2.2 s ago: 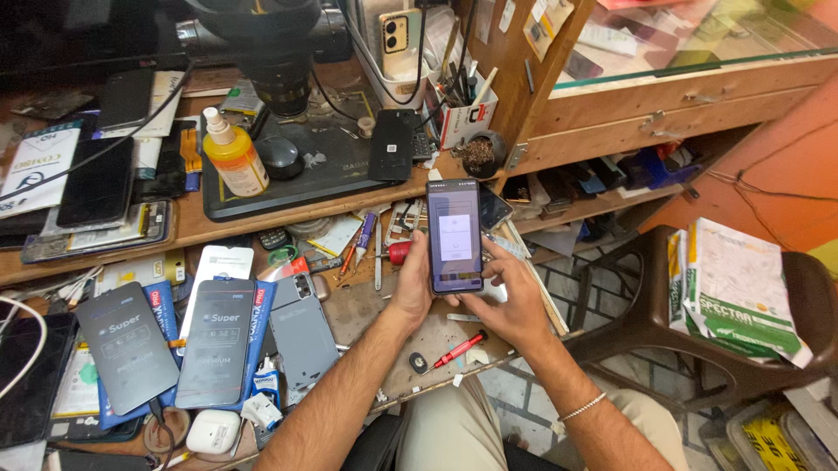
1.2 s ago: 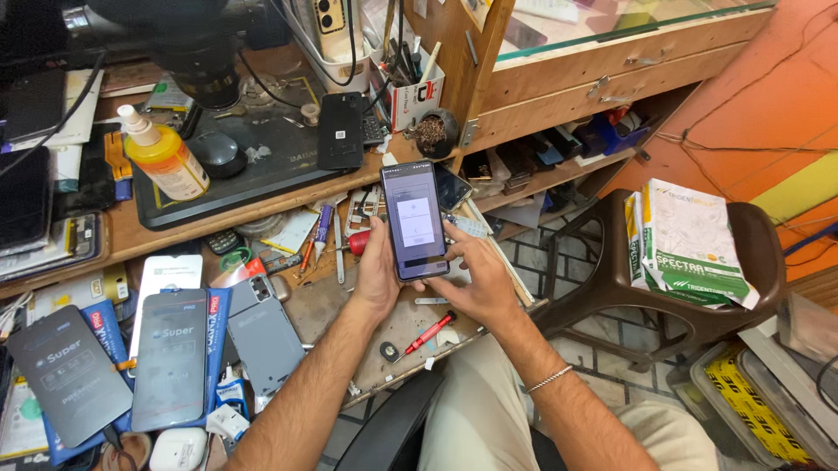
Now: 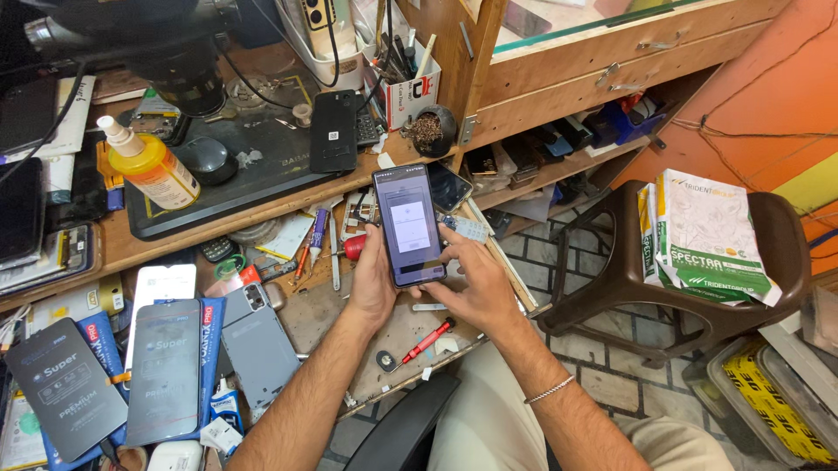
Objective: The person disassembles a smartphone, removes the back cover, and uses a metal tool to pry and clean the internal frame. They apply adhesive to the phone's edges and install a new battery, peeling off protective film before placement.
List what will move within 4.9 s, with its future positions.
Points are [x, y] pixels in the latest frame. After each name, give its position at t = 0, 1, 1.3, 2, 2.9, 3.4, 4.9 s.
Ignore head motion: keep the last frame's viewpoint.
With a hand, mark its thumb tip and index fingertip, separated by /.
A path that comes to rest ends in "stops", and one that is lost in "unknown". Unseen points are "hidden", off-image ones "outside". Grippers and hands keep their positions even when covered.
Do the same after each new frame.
smartphone with lit screen: [410, 225] [410, 223] [400, 220] [405, 223] [402, 212] [387, 196] [351, 195]
left hand: [366, 222]/[416, 222] [370, 225]/[416, 218] [361, 224]/[406, 215] [365, 223]/[414, 216] [360, 210]/[416, 213] [341, 197]/[389, 186] [314, 198]/[345, 191]
right hand: [429, 283]/[445, 257] [649, 397]/[656, 362] [695, 420]/[697, 382] [720, 378]/[715, 337] outside outside [626, 71]/[648, 56]

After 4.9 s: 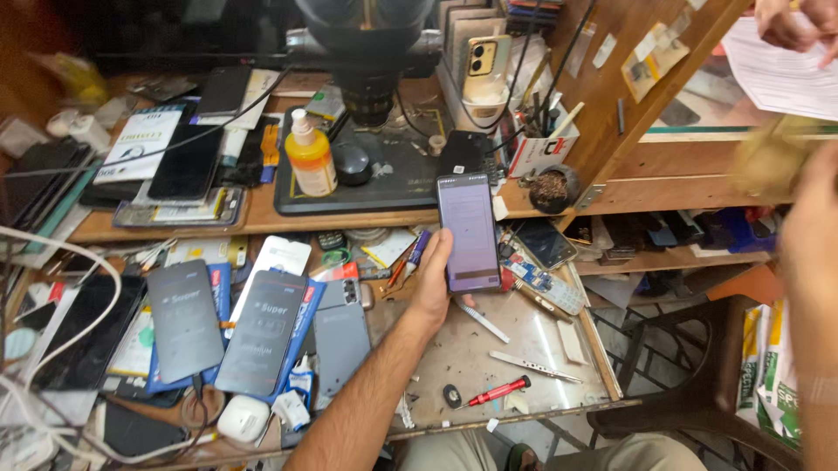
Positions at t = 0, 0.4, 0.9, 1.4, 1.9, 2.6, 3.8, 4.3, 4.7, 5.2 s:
smartphone with lit screen: [469, 234] [430, 212] [420, 168] [420, 188] stops
folded yellowish banknote: [775, 157] [545, 375] [534, 363] [521, 356] [430, 402] [420, 389] [411, 381] [409, 383] [397, 381] [411, 373]
left hand: [445, 230]/[469, 230] [449, 237]/[433, 204] [418, 201]/[389, 172] [509, 369]/[508, 329] [414, 409]/[416, 390] [406, 392]/[405, 376] [401, 385]/[401, 376] [409, 388]/[404, 372] [395, 386]/[396, 367] [408, 381]/[389, 361]
right hand: [794, 187]/[825, 178] [572, 373]/[570, 363] [544, 372]/[552, 351] [531, 366]/[557, 356] [475, 470]/[476, 456] [512, 318]/[520, 307] [487, 423]/[486, 415] outside/[470, 456] outside/[466, 448] [451, 424]/[449, 414]

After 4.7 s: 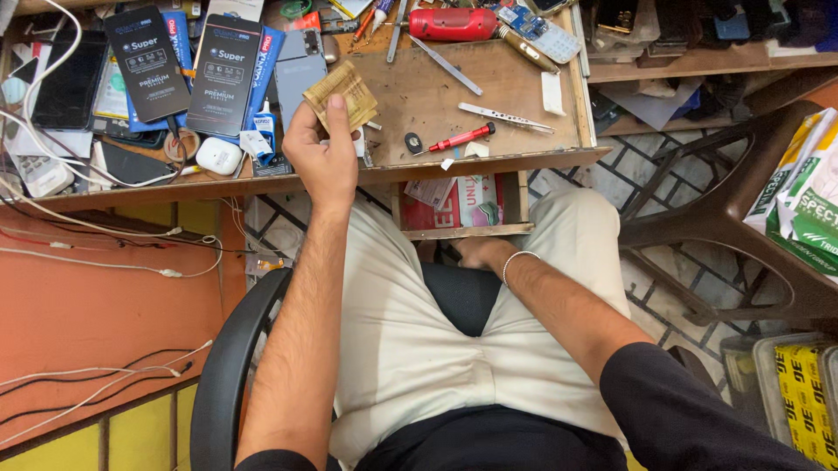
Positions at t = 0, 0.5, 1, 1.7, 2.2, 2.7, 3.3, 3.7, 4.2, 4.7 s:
folded yellowish banknote: [340, 97] [359, 96] [381, 118] hidden hidden hidden hidden hidden hidden hidden
small wooden cash drawer: [461, 205] [471, 219] [471, 219] [471, 219] [462, 216] hidden hidden hidden hidden hidden
wide glass-topped pull-out desk tray: [299, 85] [299, 85] [299, 85] [299, 85] [299, 85] [299, 85] [299, 85] [299, 85] [326, 75] [308, 69]
smartphone without back cover: [223, 76] [223, 76] [223, 76] [223, 76] [223, 76] [223, 76] [223, 76] [223, 76] [263, 49] [235, 38]
left hand: [336, 97]/[341, 86] [355, 102]/[336, 83] [373, 125]/[363, 114] [445, 169]/[445, 183] [453, 210]/[459, 214] [451, 150]/[451, 156] [451, 179]/[448, 182] [318, 34]/[312, 22] [282, 71]/[235, 37] [256, 67]/outside
right hand: [462, 266]/[448, 240] [435, 218]/[435, 212] [434, 209]/[432, 205] outside outside [661, 196]/[668, 182] [480, 165]/[484, 122] [476, 155]/[485, 127] [421, 149]/[427, 141] [417, 176]/[419, 165]

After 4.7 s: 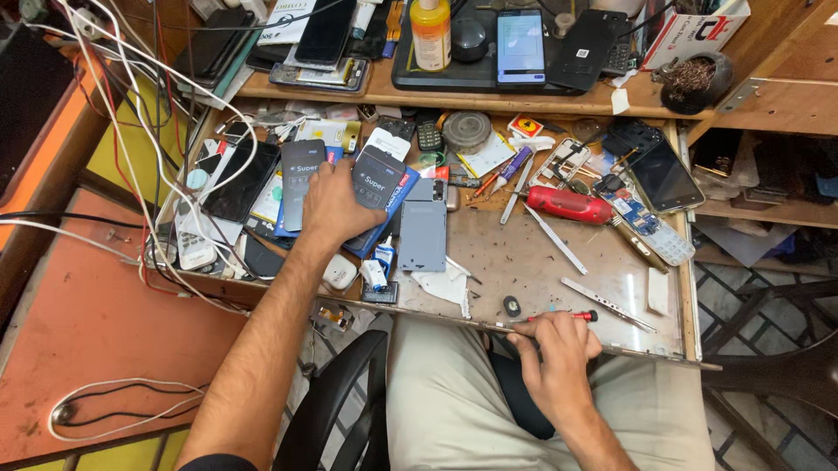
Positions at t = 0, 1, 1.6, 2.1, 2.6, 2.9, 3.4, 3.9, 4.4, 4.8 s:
smartphone without back cover: [369, 190] [469, 207] [445, 204] [444, 205] [456, 204] [443, 202] [451, 158] [465, 182] [458, 186] [457, 180]
left hand: [381, 215]/[348, 161] [456, 206]/[496, 223] [472, 228]/[494, 234] [466, 224]/[489, 239] [455, 219]/[484, 233] [432, 214]/[470, 237] [452, 169]/[471, 188] [454, 180]/[474, 197] [454, 176]/[472, 201] [452, 168]/[469, 194]
right hand: [513, 338]/[517, 329] [497, 199]/[498, 188] [500, 205]/[506, 193] [517, 201]/[521, 188] [517, 212]/[523, 198] [542, 206]/[546, 194] [472, 236]/[468, 224] [473, 248]/[473, 236] [469, 249]/[473, 234] [477, 241]/[475, 230]

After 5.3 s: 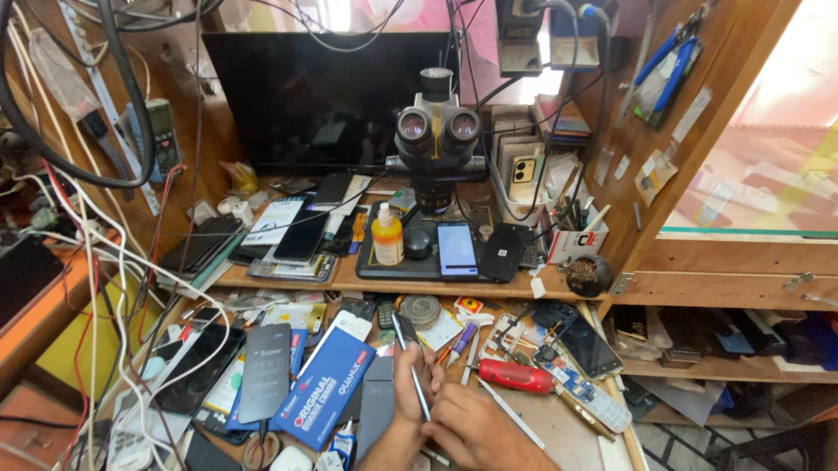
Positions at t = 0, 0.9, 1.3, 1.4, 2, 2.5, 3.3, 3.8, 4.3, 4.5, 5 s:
smartphone without back cover: [411, 366] [262, 323] [273, 315] [286, 316] [449, 380] [449, 386] [446, 388] [420, 380] [412, 378] [413, 382] [423, 413]
blue and white glue tube: [338, 449] [338, 449] [339, 436] [352, 429] [487, 332] [512, 325] [489, 374] [483, 380] stops
silver metal craft knife: hidden hidden [431, 442] [431, 442] [431, 442] [431, 442] [431, 442] [431, 442] [431, 442] [431, 442] [501, 416]
left hand: [410, 345]/[425, 360] [229, 307]/[265, 290] [245, 299]/[276, 274] [259, 298]/[292, 271] [445, 365]/[477, 365] [450, 378]/[475, 368] [442, 375]/[476, 368] [408, 353]/[411, 324] [399, 350]/[406, 321] [402, 351]/[405, 318] [418, 377]/[441, 329]
right hand: [428, 437]/[444, 424] [354, 465]/[347, 433] [343, 458]/[345, 439] [364, 446]/[364, 428] [513, 353]/[501, 349] [528, 336]/[524, 325] [488, 369]/[495, 367] [549, 321]/[554, 318] outside/[563, 450] [480, 464]/[474, 451] [453, 467]/[445, 438]

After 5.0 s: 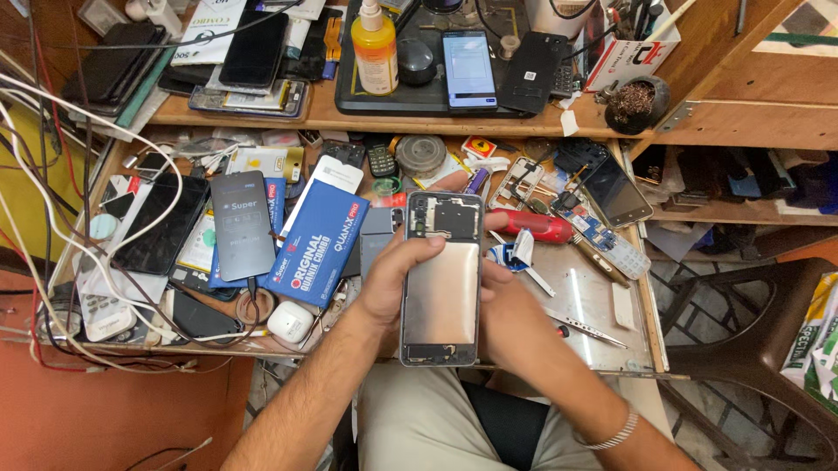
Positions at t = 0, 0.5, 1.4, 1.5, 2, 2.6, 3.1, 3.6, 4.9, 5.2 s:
smartphone without back cover: [441, 279] [457, 289] [493, 319] [492, 320] [491, 320] [491, 327] [491, 330] [489, 329] [485, 336] [480, 331]
silver metal craft knife: [529, 276] [657, 245] [634, 258] [634, 255] [616, 255] [609, 261] [620, 265] [602, 260] [606, 268] [608, 268]
left hand: [437, 239]/[462, 173] [457, 249]/[483, 187] [496, 282]/[527, 219] [498, 282]/[531, 223] [495, 282]/[531, 227] [499, 294]/[536, 238] [500, 301]/[540, 241] [498, 296]/[536, 245] [492, 298]/[534, 253] [488, 296]/[532, 253]
right hand: [464, 320]/[456, 293] [591, 252]/[591, 239] [573, 245]/[575, 239] [572, 246]/[572, 239] [572, 247]/[570, 242] [559, 255]/[562, 247] [565, 255]/[567, 250] [558, 256]/[560, 249] [552, 260]/[557, 254] [561, 261]/[562, 260]

